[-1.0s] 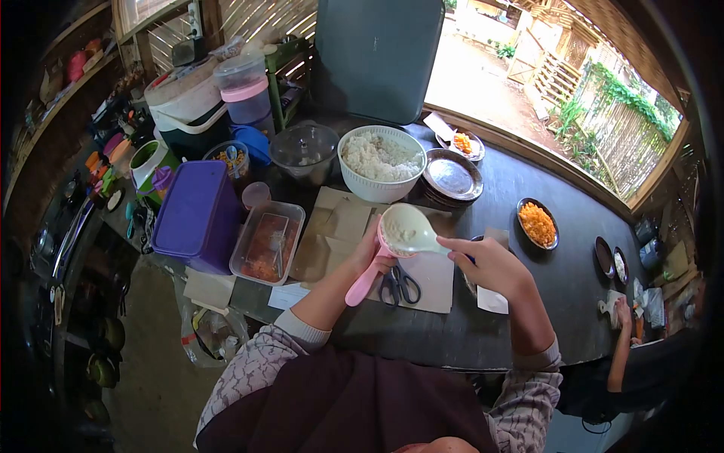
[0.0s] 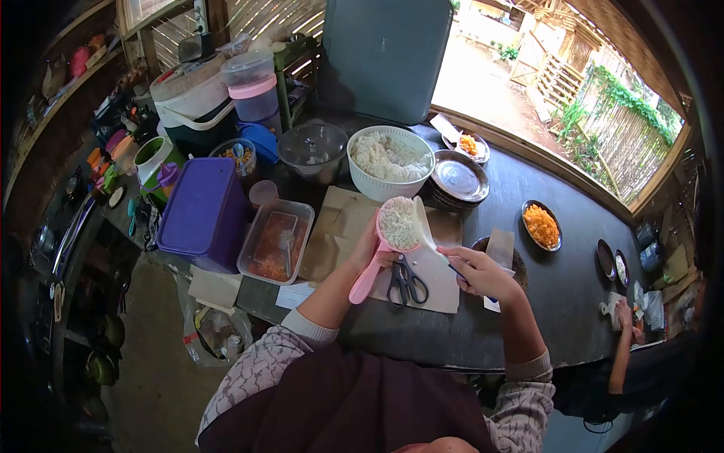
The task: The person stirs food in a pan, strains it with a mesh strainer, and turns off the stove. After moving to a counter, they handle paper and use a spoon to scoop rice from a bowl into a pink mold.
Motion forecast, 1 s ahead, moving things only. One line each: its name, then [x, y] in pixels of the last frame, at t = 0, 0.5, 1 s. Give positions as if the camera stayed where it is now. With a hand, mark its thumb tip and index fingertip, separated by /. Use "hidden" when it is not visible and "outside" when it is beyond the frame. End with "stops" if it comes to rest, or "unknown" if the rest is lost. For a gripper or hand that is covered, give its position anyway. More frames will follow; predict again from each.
right hand: [451, 259]/[440, 251] [451, 259]/[436, 252] [432, 260]/[427, 245]

